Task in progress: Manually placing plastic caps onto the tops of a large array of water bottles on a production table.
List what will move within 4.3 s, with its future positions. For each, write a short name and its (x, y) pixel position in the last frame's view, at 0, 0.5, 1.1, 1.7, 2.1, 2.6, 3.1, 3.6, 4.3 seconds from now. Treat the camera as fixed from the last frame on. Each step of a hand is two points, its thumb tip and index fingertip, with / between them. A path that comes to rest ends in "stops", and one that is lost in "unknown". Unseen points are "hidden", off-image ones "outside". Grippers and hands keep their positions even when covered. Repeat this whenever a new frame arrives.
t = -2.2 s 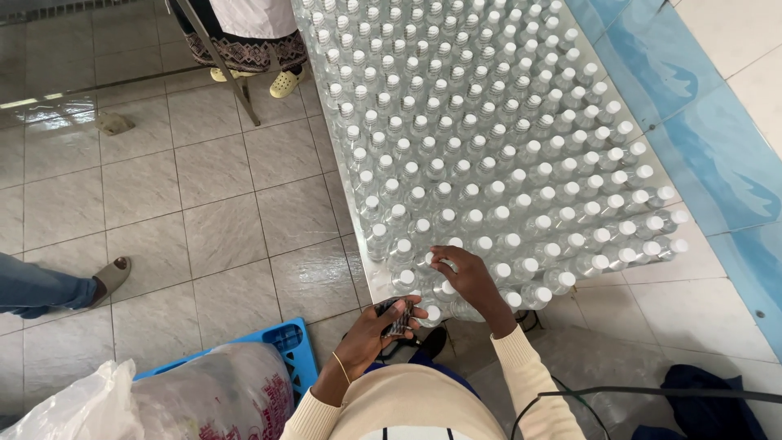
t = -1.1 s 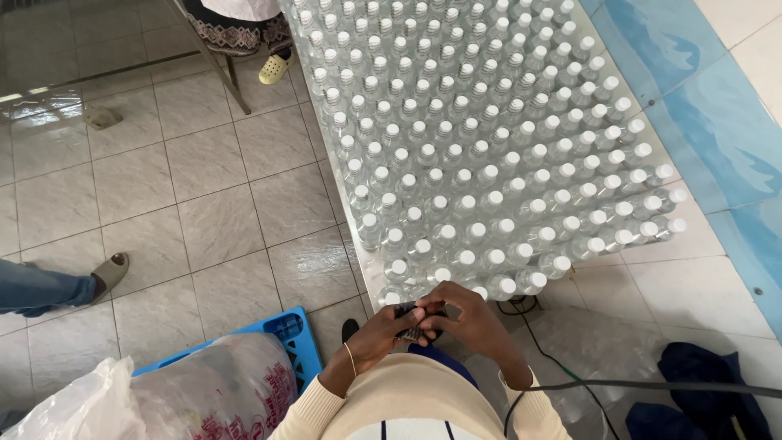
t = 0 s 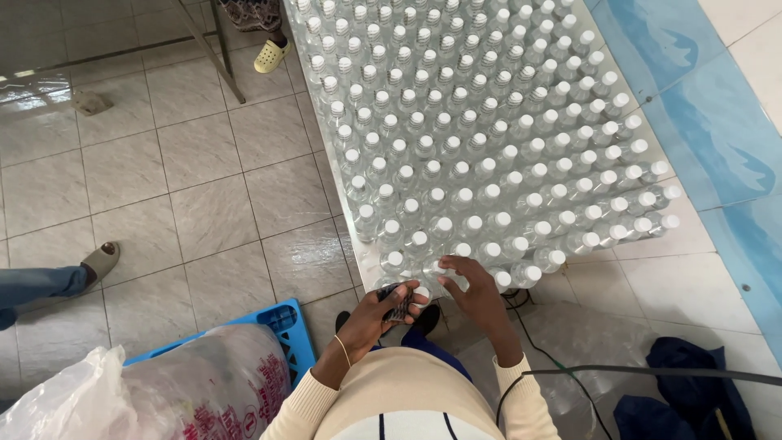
stack of printed plastic seal bands: (395, 302) (407, 303) (422, 321) (415, 306) (416, 306) (422, 306) (419, 305) (453, 323) (459, 320)
left hand: (401, 287)/(417, 283) (413, 287)/(429, 284) (437, 312)/(449, 325) (426, 293)/(437, 289) (428, 294)/(439, 291) (432, 294)/(442, 292) (432, 294)/(443, 292) (472, 321)/(478, 333) (474, 311)/(479, 306)
right hand: (440, 277)/(440, 263) (433, 272)/(433, 256) (438, 314)/(433, 303) (477, 274)/(473, 268) (472, 296)/(476, 288) (475, 298)/(487, 278) (476, 299)/(482, 273) (467, 323)/(470, 306) (523, 280)/(525, 268)

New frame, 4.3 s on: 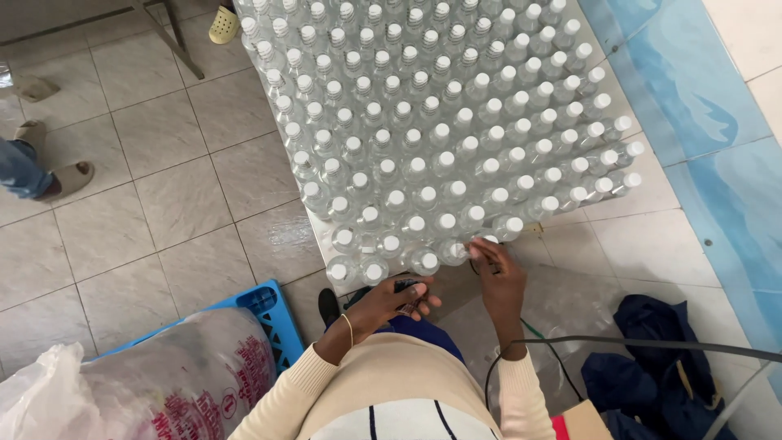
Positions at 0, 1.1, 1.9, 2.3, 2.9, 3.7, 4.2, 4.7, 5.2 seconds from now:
stack of printed plastic seal bands: (408, 296) (364, 286) (399, 276) (390, 250) (390, 248) (395, 255) (364, 257) (363, 259) (370, 255)
clear plastic seal band: hidden hidden (439, 254) (448, 216) (448, 219) hidden hidden hidden hidden
left hand: (421, 286)/(431, 279) (373, 271)/(391, 264) (413, 270)/(430, 266) (394, 235)/(406, 228) (397, 233)/(409, 226) (406, 240)/(417, 236) (370, 242)/(380, 231) (370, 243)/(383, 233) (379, 242)/(389, 232)
right hand: (473, 250)/(475, 238) (457, 259)/(466, 233) (443, 252)/(444, 242) (450, 211)/(441, 205) (448, 228)/(444, 201) (418, 228)/(420, 217) (422, 217)/(410, 211) (416, 232)/(411, 211) (416, 233)/(406, 217)

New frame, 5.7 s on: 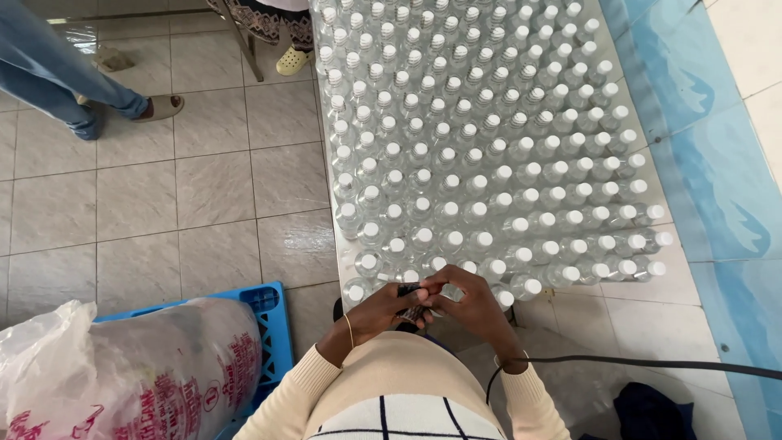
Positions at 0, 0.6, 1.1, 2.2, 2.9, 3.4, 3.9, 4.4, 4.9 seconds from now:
stack of printed plastic seal bands: (412, 304) (389, 293) (378, 292) (397, 293) (397, 293) (392, 293) (395, 298) (415, 296) (425, 305)
left hand: (426, 293)/(438, 301) (394, 278)/(410, 274) (382, 275)/(399, 269) (403, 281)/(421, 280) (407, 279)/(419, 275) (396, 278)/(409, 273) (403, 283)/(416, 278) (422, 280)/(435, 281) (444, 293)/(450, 315)
right hand: (424, 301)/(423, 281) (430, 229)/(429, 219) (429, 242)/(427, 234) (410, 288)/(413, 260) (457, 211)/(459, 202) (456, 213)/(455, 203) (451, 215)/(450, 198) (445, 267)/(447, 240) (436, 304)/(433, 286)

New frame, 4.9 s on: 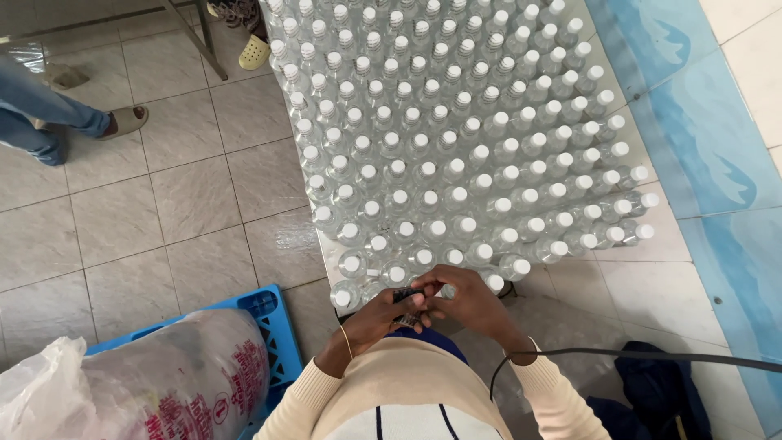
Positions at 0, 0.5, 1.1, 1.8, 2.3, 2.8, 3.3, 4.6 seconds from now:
stack of printed plastic seal bands: (408, 307) (395, 298) (383, 299) (384, 296) (387, 294) (382, 294) (386, 294) (384, 301)
clear plastic seal band: hidden (439, 239) (429, 224) (432, 221) (438, 225) (438, 224) (437, 227) hidden
left hand: (426, 293)/(435, 313) (402, 286)/(418, 277) (389, 288)/(406, 278) (391, 285)/(408, 274) (392, 282)/(409, 273) (386, 279)/(404, 271) (392, 280)/(411, 271) (391, 287)/(411, 280)
right hand: (420, 303)/(415, 285) (441, 233)/(442, 218) (426, 215)/(427, 207) (433, 215)/(429, 209) (443, 219)/(442, 216) (446, 226)/(439, 217) (437, 236)/(428, 220) (429, 242)/(422, 230)

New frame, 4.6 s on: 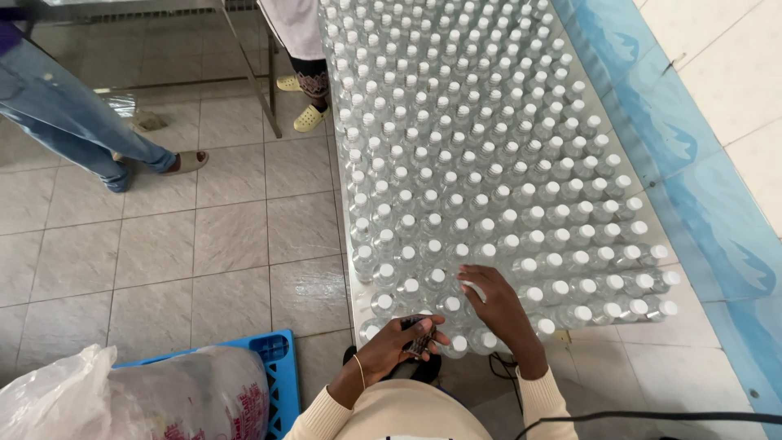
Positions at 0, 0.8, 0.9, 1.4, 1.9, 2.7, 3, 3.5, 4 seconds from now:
stack of printed plastic seal bands: (419, 336) (422, 332) (423, 332) (425, 337) (434, 347) (427, 360) (423, 363) (414, 361) (473, 341)
clear plastic seal band: hidden hidden hidden hidden (475, 335) (520, 333) (520, 335) (522, 337) (549, 324)
left hand: (429, 321)/(444, 321) (436, 321)/(447, 330) (437, 321)/(448, 331) (441, 327)/(454, 337) (451, 340)/(463, 340) (443, 352)/(455, 352) (441, 353)/(452, 353) (425, 353)/(440, 351) (489, 332)/(501, 331)
right hand: (463, 288)/(457, 277) (433, 326)/(429, 310) (435, 325)/(432, 310) (443, 328)/(440, 313) (480, 336)/(480, 332) (532, 336)/(531, 327) (517, 344)/(522, 342) (511, 345)/(544, 324) (582, 350)/(589, 340)

